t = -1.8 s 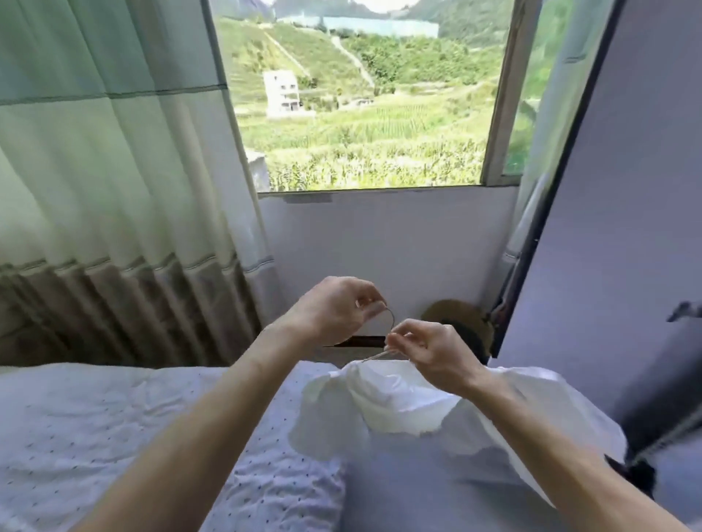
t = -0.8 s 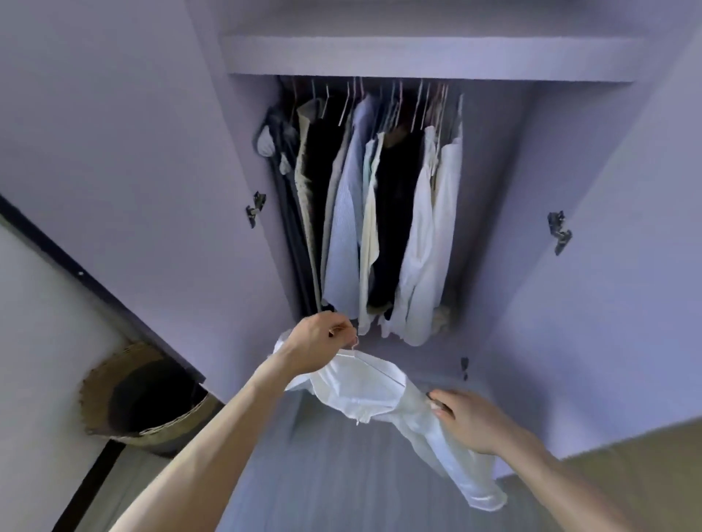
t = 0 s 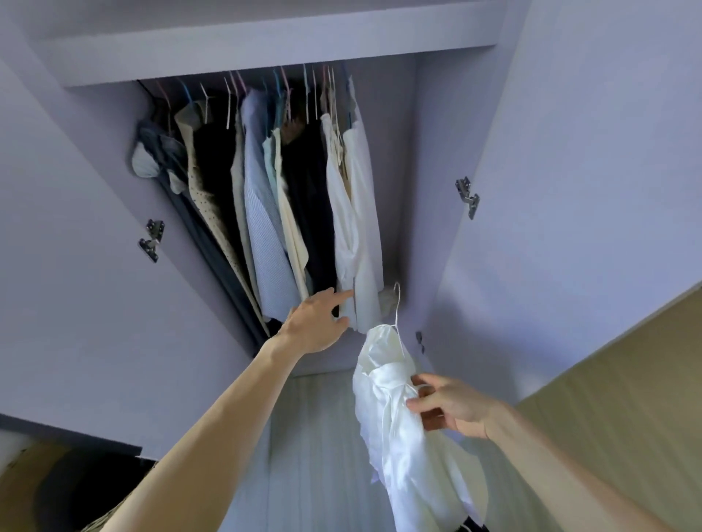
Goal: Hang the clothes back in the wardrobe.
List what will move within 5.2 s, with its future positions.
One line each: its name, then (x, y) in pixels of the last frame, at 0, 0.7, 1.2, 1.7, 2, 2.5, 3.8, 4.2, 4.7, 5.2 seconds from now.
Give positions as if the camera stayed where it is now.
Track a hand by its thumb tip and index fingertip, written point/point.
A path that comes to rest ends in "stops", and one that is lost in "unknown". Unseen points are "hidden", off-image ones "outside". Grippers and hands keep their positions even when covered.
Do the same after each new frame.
white blouse on hanger: (406, 428) (391, 214) (378, 201) (382, 204) (376, 206) stops
left hand: (344, 316)/(350, 288) (269, 53)/outside (278, 45)/(253, 2) (278, 46)/(251, 1) (274, 83)/(253, 49) (208, 434)/(196, 418) outside outside outside outside
right hand: (405, 408)/(400, 391) (390, 153)/(390, 147) (377, 128)/(376, 120) (374, 143)/(374, 134) (378, 154)/(375, 138) (271, 354)/(252, 348) outside outside outside outside

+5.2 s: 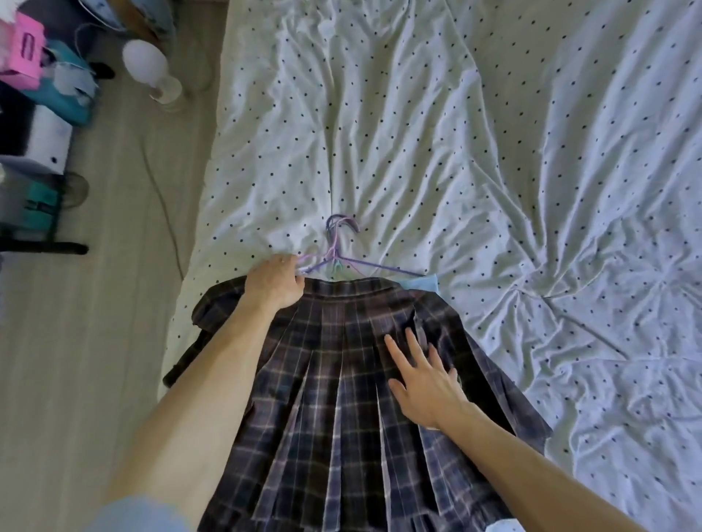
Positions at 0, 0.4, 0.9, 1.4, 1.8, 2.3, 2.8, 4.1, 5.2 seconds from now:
plaid pleated skirt on pink hanger: (351, 400) (353, 424) outside outside hidden outside outside hidden hidden
left hand: (300, 273)/(294, 262) (308, 294)/(312, 292) outside unknown
right hand: (390, 380)/(390, 337) (392, 375)/(412, 345) outside unknown

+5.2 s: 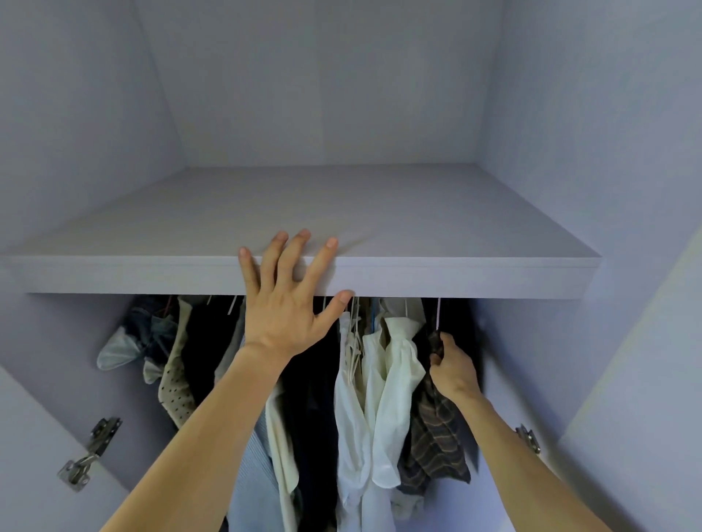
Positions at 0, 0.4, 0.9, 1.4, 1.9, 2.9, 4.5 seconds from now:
plaid pleated skirt on pink hanger: (435, 422) (421, 430) (426, 449) hidden hidden hidden hidden
left hand: (344, 287)/(324, 232) (345, 289)/(324, 236) (239, 496)/(224, 434) unknown
right hand: (436, 356)/(438, 334) (406, 357)/(411, 331) (374, 440)/(361, 413) unknown

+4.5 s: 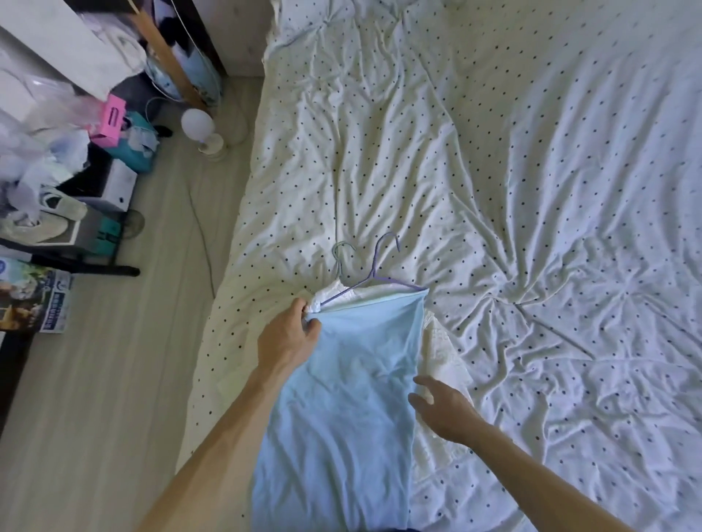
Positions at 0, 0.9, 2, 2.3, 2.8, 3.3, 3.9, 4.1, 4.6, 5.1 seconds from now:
light blue dress with white lace: (346, 406) outside outside outside outside hidden outside outside (580, 409) (580, 409)
purple wire hanger: (373, 277) outside outside stops
left hand: (312, 321)/(305, 319) outside outside outside outside unknown
right hand: (410, 393)/(414, 377) outside outside outside outside unknown

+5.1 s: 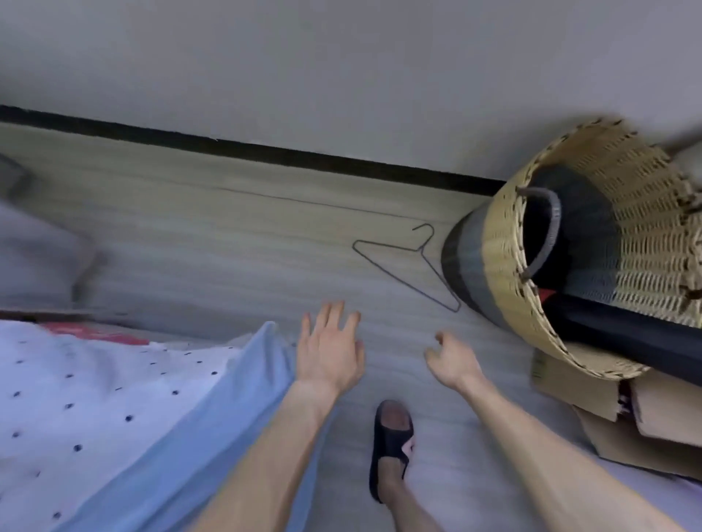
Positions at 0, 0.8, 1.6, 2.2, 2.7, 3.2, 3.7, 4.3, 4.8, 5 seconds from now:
light blue dress with white lace: (208, 450) (208, 450) (208, 450) (275, 418) (258, 448) (310, 380) (572, 511) outside outside outside
purple wire hanger: (411, 263) (396, 298) outside outside outside hidden hidden hidden hidden hidden
left hand: (358, 340)/(354, 307) (374, 324)/(359, 326) outside outside outside unknown
right hand: (428, 348)/(437, 337) (415, 350)/(409, 346) outside outside outside unknown

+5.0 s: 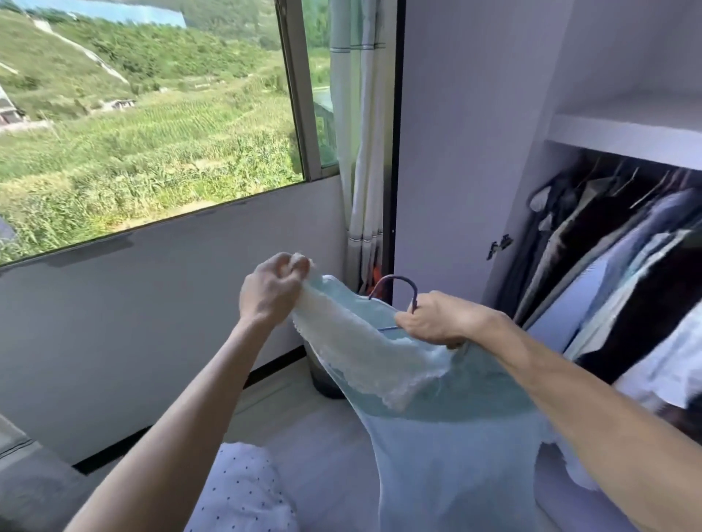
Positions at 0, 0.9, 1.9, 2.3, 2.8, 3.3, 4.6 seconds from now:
light blue dress with white lace: (439, 417) (424, 403) (415, 413) (549, 483) outside outside outside
purple wire hanger: (400, 324) (383, 276) (429, 315) (603, 387) outside outside hidden
left hand: (304, 258)/(301, 275) (387, 263)/(337, 292) (442, 297)/(427, 322) (624, 368)/(601, 390) outside outside outside
right hand: (397, 312)/(417, 328) (573, 325)/(566, 370) (498, 351)/(496, 367) (620, 485)/(640, 509) outside outside outside

